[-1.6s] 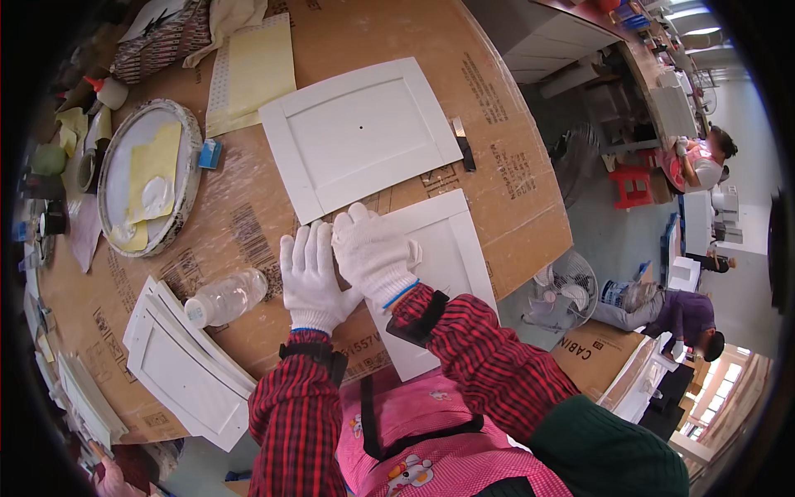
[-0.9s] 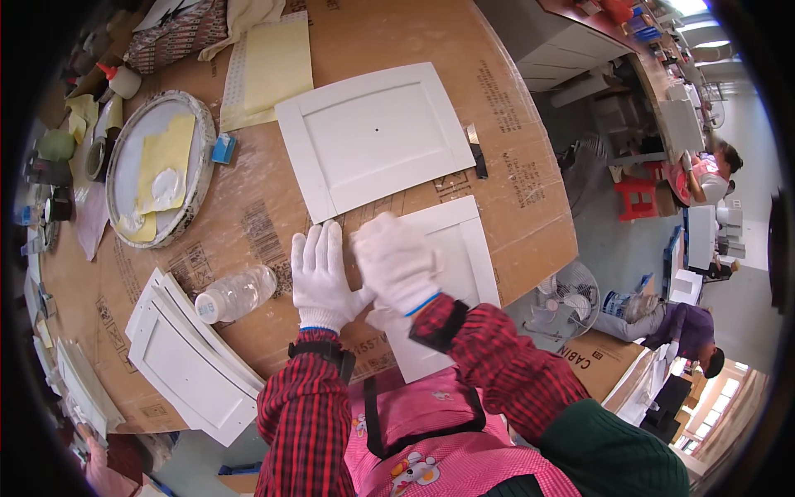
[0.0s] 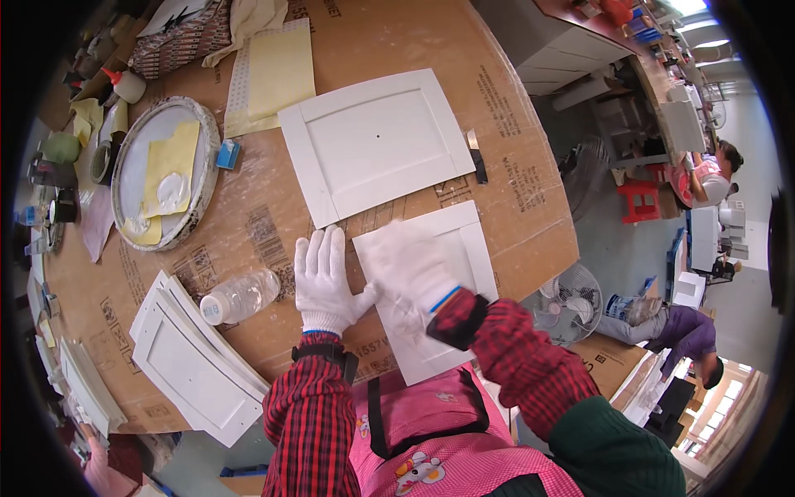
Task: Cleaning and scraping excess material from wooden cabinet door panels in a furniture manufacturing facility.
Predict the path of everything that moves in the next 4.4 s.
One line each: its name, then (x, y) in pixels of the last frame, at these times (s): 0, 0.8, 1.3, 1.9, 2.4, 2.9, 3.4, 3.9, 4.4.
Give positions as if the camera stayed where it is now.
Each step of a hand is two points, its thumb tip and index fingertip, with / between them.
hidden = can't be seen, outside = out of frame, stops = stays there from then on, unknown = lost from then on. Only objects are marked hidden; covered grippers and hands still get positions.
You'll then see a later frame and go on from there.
white cleaning cloth: (405, 313) (412, 302) (415, 303) (455, 275) (461, 273) (465, 278) (478, 269) (438, 271) (444, 270)
left hand: (371, 282)/(338, 231) (374, 279)/(348, 232) (369, 281)/(354, 243) (375, 280)/(356, 238) (374, 277)/(358, 237) (374, 278)/(356, 236) (370, 278)/(351, 236) (355, 269)/(352, 237) (355, 263)/(356, 230)
right hand: (379, 262)/(379, 251) (382, 237)/(386, 232) (397, 240)/(401, 231) (467, 198)/(479, 197) (466, 196)/(477, 196) (453, 204)/(463, 199) (422, 245)/(426, 239) (368, 262)/(370, 249) (370, 268)/(374, 258)

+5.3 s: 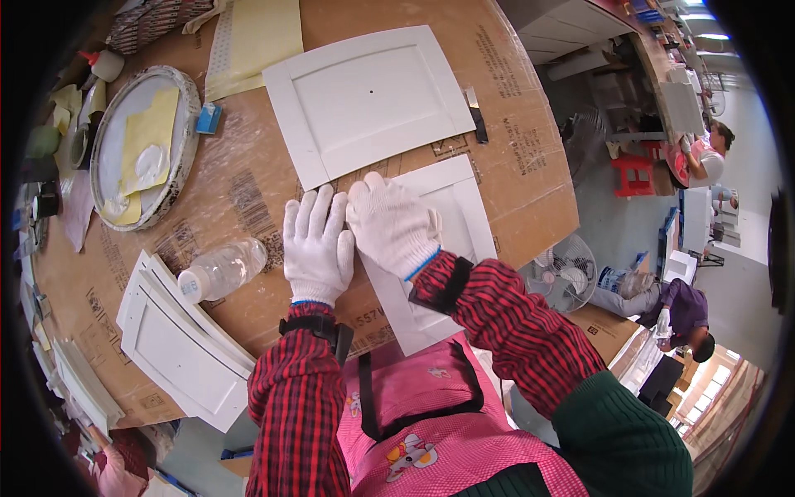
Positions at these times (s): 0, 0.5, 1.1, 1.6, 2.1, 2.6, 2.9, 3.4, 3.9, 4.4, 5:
white cleaning cloth: (432, 224) (439, 262) (469, 316) (477, 324) (473, 332) (493, 346) (507, 324) (482, 357) (502, 364) (452, 330) (418, 348)
left hand: (346, 232)/(338, 196) (344, 236)/(338, 198) (339, 234)/(339, 194) (359, 242)/(353, 211) (368, 243)/(354, 206) (366, 243)/(353, 207) (362, 242)/(352, 204) (358, 241)/(352, 205) (362, 241)/(357, 203) (354, 238)/(351, 203) (354, 232)/(346, 195)
right hand: (351, 208)/(361, 205) (368, 256)/(377, 248) (408, 326)/(409, 321) (421, 341)/(414, 327) (423, 357)/(425, 349) (439, 333)/(443, 334) (460, 324)/(462, 325) (480, 301)/(482, 302) (443, 327)/(445, 324) (426, 335)/(431, 335) (374, 359)/(376, 356)

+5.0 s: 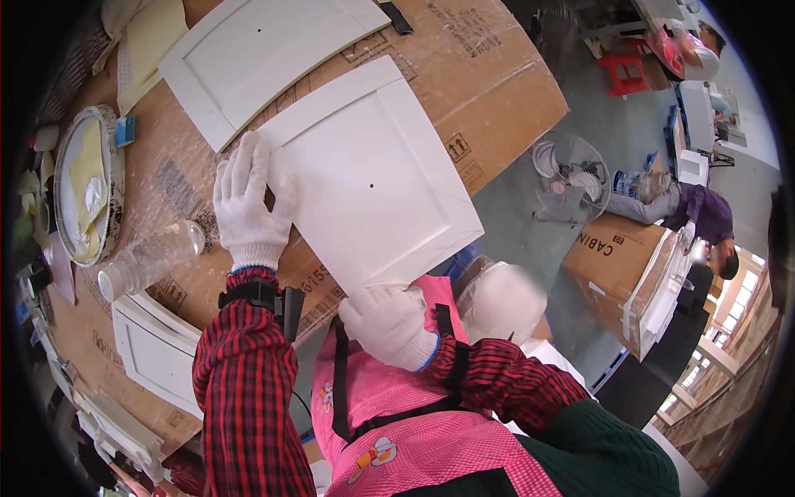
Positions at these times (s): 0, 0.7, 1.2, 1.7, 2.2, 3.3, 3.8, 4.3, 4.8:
white cabinet door panel: (369, 181) (369, 186) (366, 188) (366, 186) (370, 182) (366, 185) (357, 191) (381, 187) (425, 145)
white cleaning cloth: (404, 293) (421, 150) (450, 169) (464, 153) (481, 132) hidden (517, 55) (536, 54) (536, 54)
black-handled scraper blade: (394, 15) (394, 15) (394, 15) (394, 15) (394, 15) (394, 15) (394, 15) (464, 15) hidden
left hand: (285, 179)/(262, 143) (283, 186)/(261, 149) (278, 196)/(258, 153) (282, 191)/(261, 152) (285, 184)/(264, 146) (279, 182)/(259, 146) (398, 292)/(390, 253) (456, 247)/(451, 214) (369, 162)/(332, 136)
right hand: (356, 317)/(357, 313) (402, 91)/(410, 92) (421, 140)/(426, 132) (464, 225)/(472, 223) (375, 89)/(385, 83) (449, 239)/(453, 235) (430, 15)/(441, 6) (438, 18)/(450, 13) (511, 138)/(508, 125)

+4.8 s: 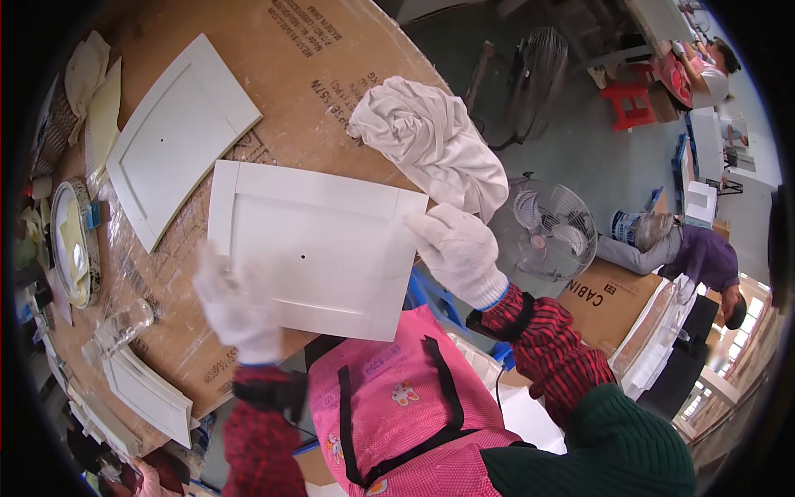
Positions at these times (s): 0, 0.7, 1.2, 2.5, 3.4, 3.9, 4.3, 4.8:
left hand: (264, 266)/(233, 239) (220, 252)/(203, 234) stops
right hand: (418, 234)/(414, 219) (399, 280)/(387, 269) (408, 260)/(396, 247) (416, 214)/(407, 197) (399, 298)/(385, 285) (384, 369)/(377, 359) (404, 285)/(395, 273) (423, 225)/(417, 213)

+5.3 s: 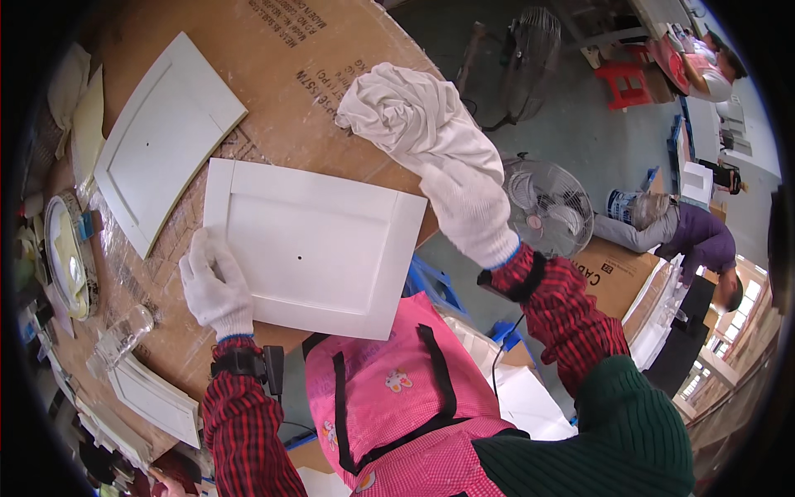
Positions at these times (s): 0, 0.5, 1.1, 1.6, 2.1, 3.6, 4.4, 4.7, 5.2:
white cabinet door panel: (307, 252) (308, 252) (311, 249) (311, 247) (292, 226) (306, 244) (302, 246) (308, 243) (300, 245)
left hand: (218, 250)/(202, 231) (219, 247)/(204, 228) (221, 247)/(206, 226) (235, 245)/(204, 219) (280, 346)/(246, 312) (243, 240)/(217, 218) stops
right hand: (431, 199)/(423, 183) (396, 339)/(385, 327) (408, 277)/(395, 265) (364, 347)/(357, 333) (391, 247)/(388, 234) (365, 284)/(365, 274) (384, 257)/(380, 253) (363, 286)/(363, 283) (340, 315)/(344, 309)

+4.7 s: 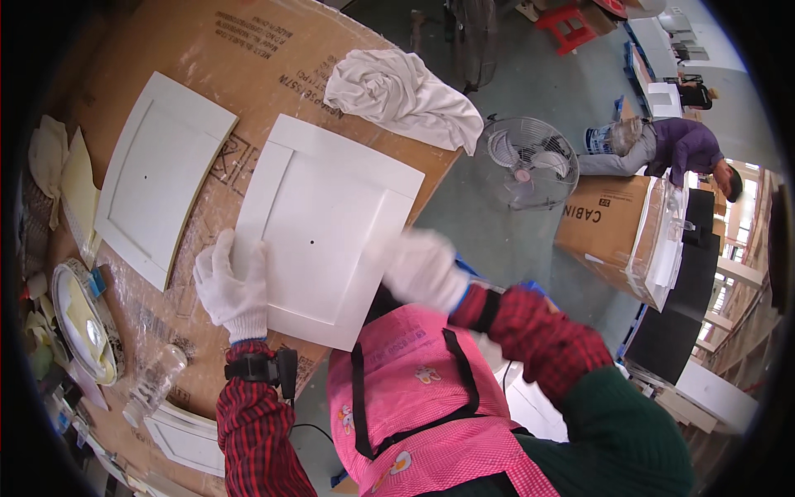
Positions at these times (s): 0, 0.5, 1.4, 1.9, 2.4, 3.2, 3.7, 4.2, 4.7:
white cabinet door panel: (317, 237) (310, 241) (313, 283) (318, 260) stops
black-handled scraper blade: hidden hidden (442, 347) (463, 241) (446, 232) (416, 216) hidden hidden hidden
left hand: (255, 252)/(226, 237) (251, 252)/(225, 239) (278, 321)/(226, 301) (281, 304)/(247, 272) (256, 253)/(242, 217) stops
right hand: (379, 261)/(379, 258) (367, 294)/(368, 288) (404, 317)/(409, 327) (460, 204)/(450, 209) (404, 297)/(404, 289) (430, 225)/(426, 209) (382, 329)/(378, 322) (392, 314)/(385, 309) (410, 280)/(402, 269)

